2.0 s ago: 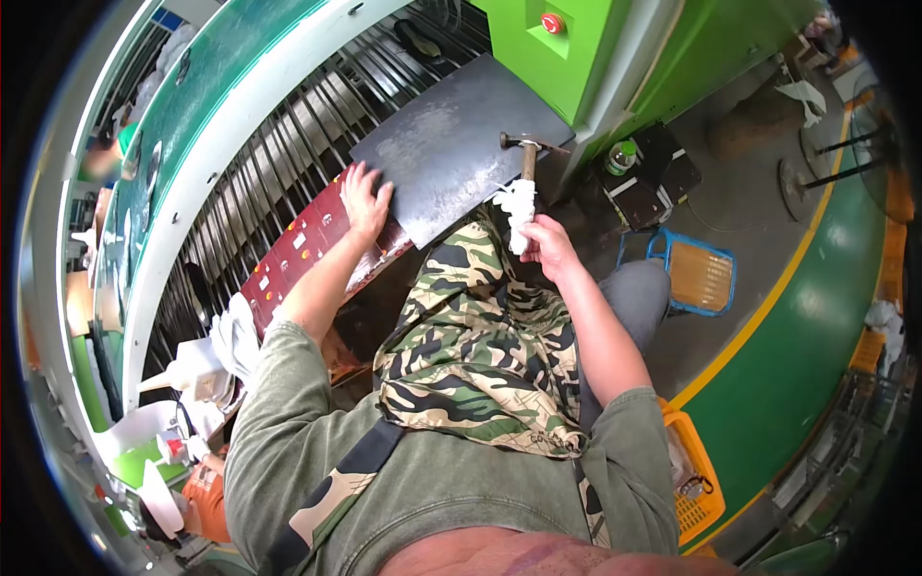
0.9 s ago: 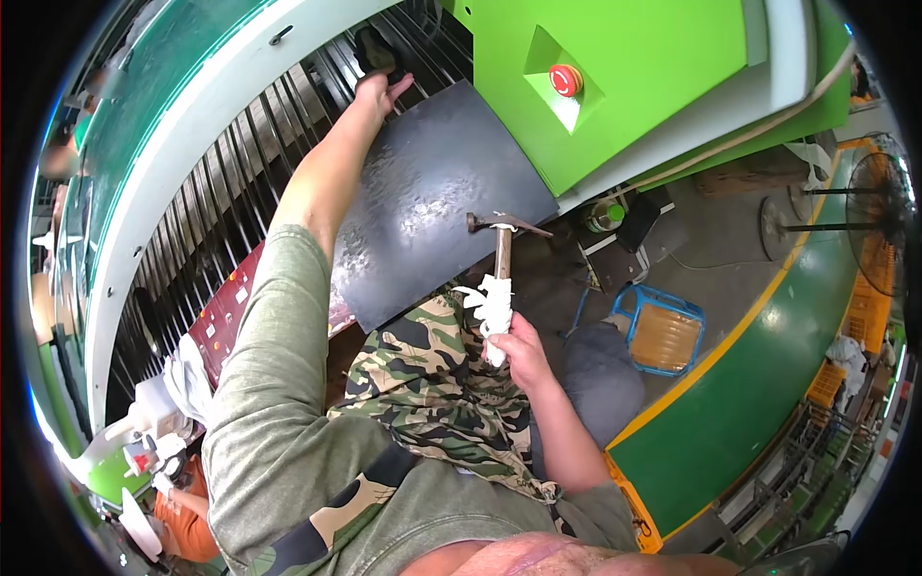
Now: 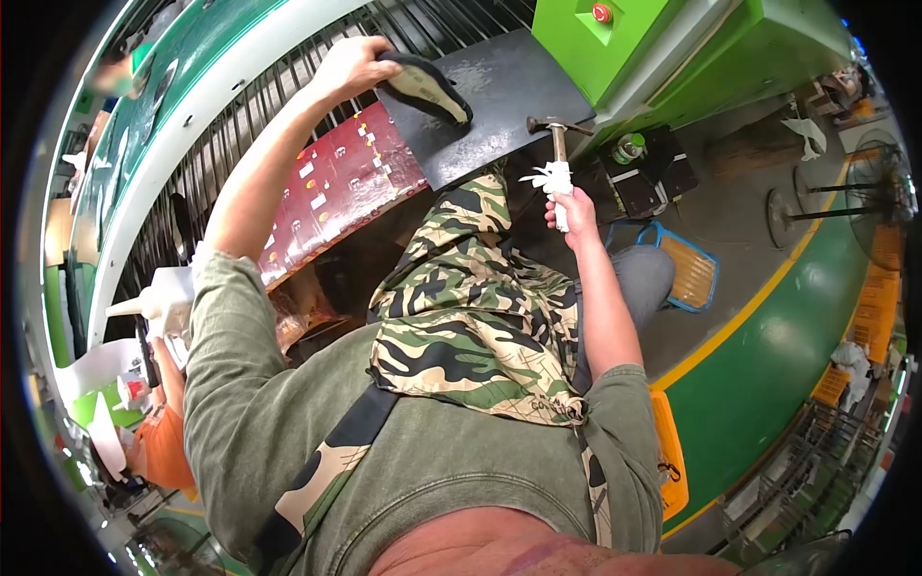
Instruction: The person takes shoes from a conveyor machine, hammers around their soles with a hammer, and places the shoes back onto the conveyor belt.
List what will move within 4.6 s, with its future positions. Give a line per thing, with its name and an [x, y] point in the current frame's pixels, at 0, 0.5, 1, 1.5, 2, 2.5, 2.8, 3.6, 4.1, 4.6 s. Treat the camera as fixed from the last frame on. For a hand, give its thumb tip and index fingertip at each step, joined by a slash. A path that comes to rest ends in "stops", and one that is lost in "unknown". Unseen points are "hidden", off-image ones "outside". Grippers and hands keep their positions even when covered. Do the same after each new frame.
hammer with white cloth-wrapped handle: [560, 168] [536, 182] [521, 195] [517, 99] [473, 172] [480, 153] [485, 180] [474, 166] [474, 139] [524, 100]
black shoe with white sole: [425, 89] [459, 83] [430, 187] [420, 216] [425, 217] stops
left hand: [397, 64]/[390, 53] [474, 91]/[468, 57] [441, 156]/[447, 160] [430, 192]/[440, 201] stops
right hand: [554, 190]/[551, 189] [533, 217]/[535, 205] [509, 233]/[514, 217] [492, 136]/[506, 114] [484, 187]/[493, 167] [488, 182]/[492, 166] [499, 191]/[507, 177] [476, 202]/[487, 187] [480, 171]/[491, 149] [507, 136]/[517, 121]

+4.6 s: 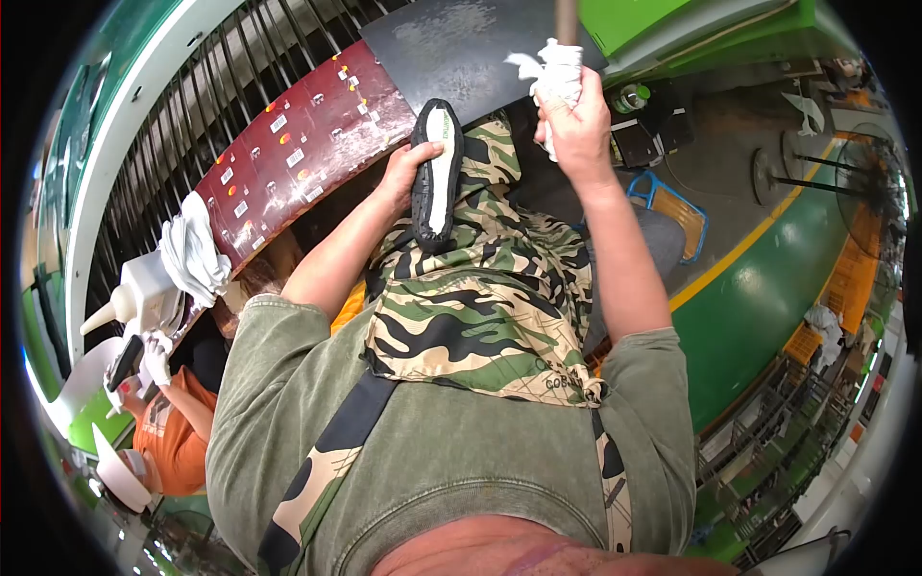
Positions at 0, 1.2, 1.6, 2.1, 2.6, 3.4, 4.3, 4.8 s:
hammer with white cloth-wrapped handle: [565, 52] [537, 58] [546, 97] [506, 125] [507, 96] [558, 104] [588, 78] [551, 74]
black shoe with white sole: [436, 173] [437, 175] [437, 174] [437, 175] [438, 175] [437, 86] [457, 125] [453, 129]
left hand: [439, 147]/[445, 150] [441, 147]/[446, 150] [440, 147]/[446, 149] [444, 148]/[448, 149] [441, 150]/[446, 151] [400, 92]/[394, 77] [439, 165]/[458, 149] [438, 169]/[457, 154]
right hand: [542, 91]/[552, 74] [522, 98]/[538, 82] [524, 131]/[534, 120] [510, 164]/[518, 153] [508, 137]/[519, 120] [543, 139]/[558, 125] [567, 109]/[586, 99] [530, 107]/[553, 91]

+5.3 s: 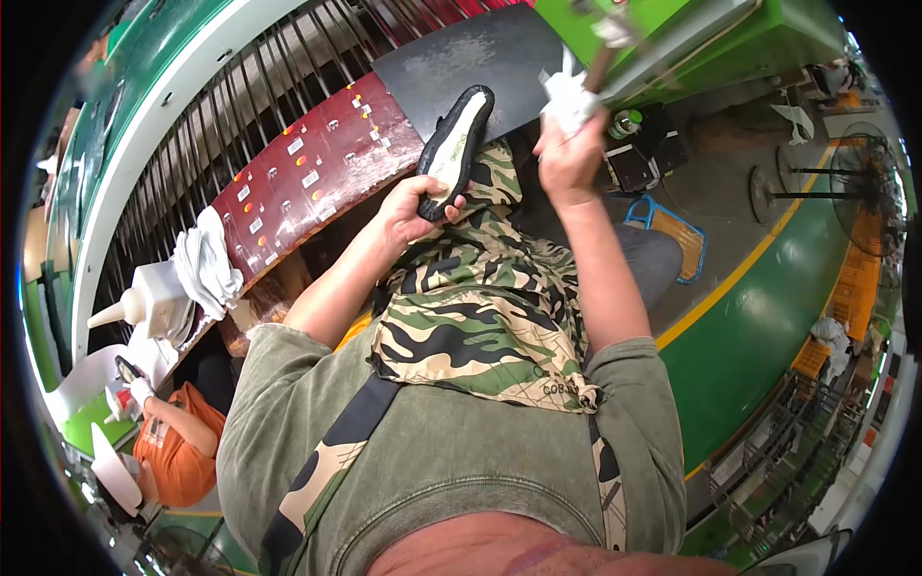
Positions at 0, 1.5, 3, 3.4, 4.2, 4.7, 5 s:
hammer with white cloth-wrapped handle: [583, 89] [509, 121] [500, 139] [512, 142] [536, 144] [517, 149] [524, 177]
black shoe with white sole: [455, 151] [452, 149] [445, 138] [446, 140] [454, 133] [435, 130] [379, 130]
left hand: [440, 186]/[462, 171] [440, 180]/[462, 164] [428, 167]/[456, 158] [433, 169]/[458, 158] [435, 166]/[459, 155] [430, 159]/[448, 152] [371, 158]/[385, 154]
right hand: [545, 111]/[569, 101] [510, 144]/[522, 125] [510, 168]/[523, 155] [520, 166]/[527, 154] [515, 168]/[526, 156] [500, 174]/[507, 169] [513, 195]/[518, 193]

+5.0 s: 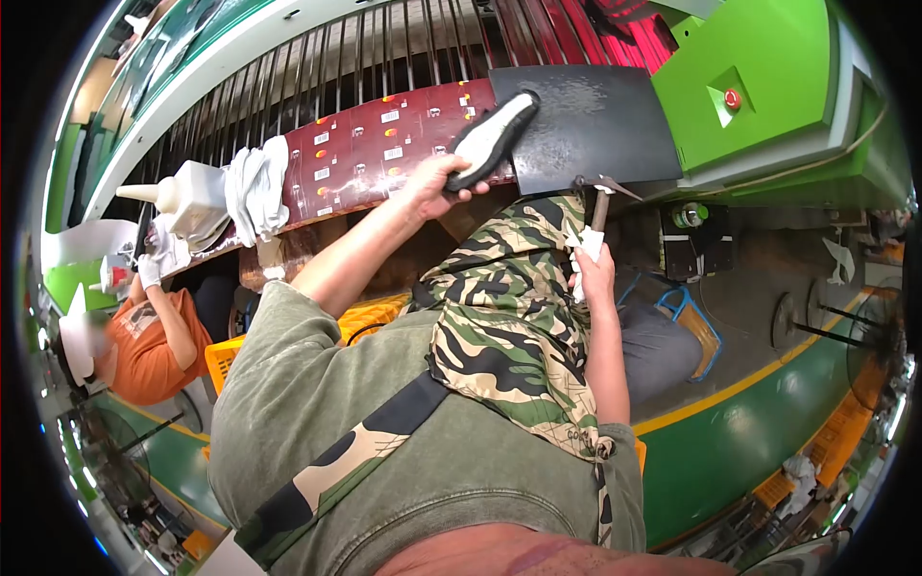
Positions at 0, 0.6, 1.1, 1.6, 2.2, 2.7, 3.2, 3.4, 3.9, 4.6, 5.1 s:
hammer with white cloth-wrapped handle: [594, 235] [587, 249] [592, 259] [648, 215] [623, 216] [614, 213] [616, 216] [618, 216] [618, 216] [613, 213] [610, 212]
black shoe with white sole: [493, 140] [390, 59] stops
left hand: [465, 160]/[478, 161] [387, 65]/[387, 69] [380, 68]/[383, 82] [430, 130]/[415, 108] [424, 130]/[410, 109] [425, 130]/[411, 109] stops
right hand: [577, 247]/[581, 247] [569, 261]/[575, 258] [571, 270]/[578, 268] [627, 226]/[634, 219] [608, 217]/[602, 212] [602, 212]/[589, 212] [600, 219]/[595, 218] [607, 217]/[599, 214] [601, 216]/[595, 214] [600, 215]/[592, 214] [599, 215]/[585, 214]

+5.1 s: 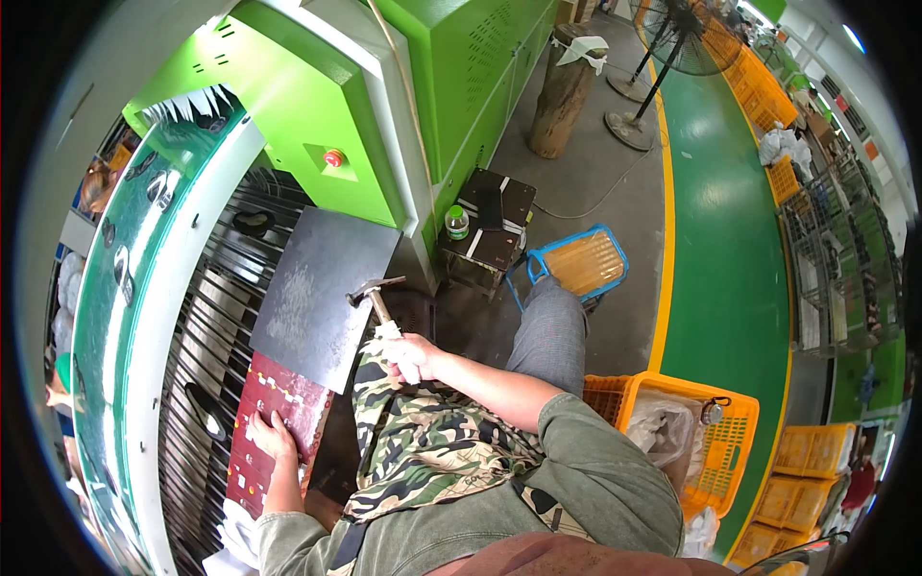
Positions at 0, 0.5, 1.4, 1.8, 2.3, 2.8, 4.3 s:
black shoe with white sole: [252, 222] [252, 222] [252, 222] [249, 227] [249, 230] [263, 296] [292, 372]
left hand: [273, 415]/[256, 411] [273, 414]/[256, 411] [243, 280]/[249, 284] [249, 232]/[255, 236] [254, 235]/[254, 234] [263, 329]/[271, 321] [312, 382]/[322, 369]

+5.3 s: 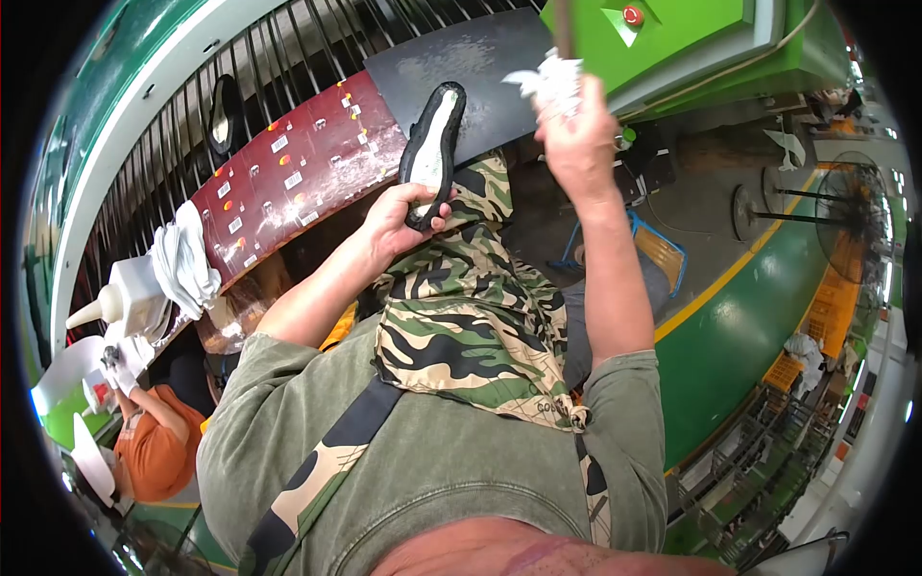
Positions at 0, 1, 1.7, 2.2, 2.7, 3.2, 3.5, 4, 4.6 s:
hammer with white cloth-wrapped handle: [562, 68] [526, 163] [489, 214] [503, 208] [511, 130] [478, 164] [528, 96] [482, 159] [551, 110]
black shoe with white sole: [432, 154] [404, 131] [436, 177] [425, 211] stops
left hand: [431, 192]/[443, 185] [357, 121]/[350, 114] [435, 170]/[438, 159] [432, 179]/[438, 188] [424, 189]/[434, 190] stops
right hand: [541, 95]/[558, 83] [506, 190]/[512, 179] [473, 241]/[463, 225] [487, 234]/[486, 223] [490, 157]/[503, 147] [474, 194]/[478, 181] [501, 122]/[512, 103] [478, 192]/[486, 179] [523, 134]/[533, 127]

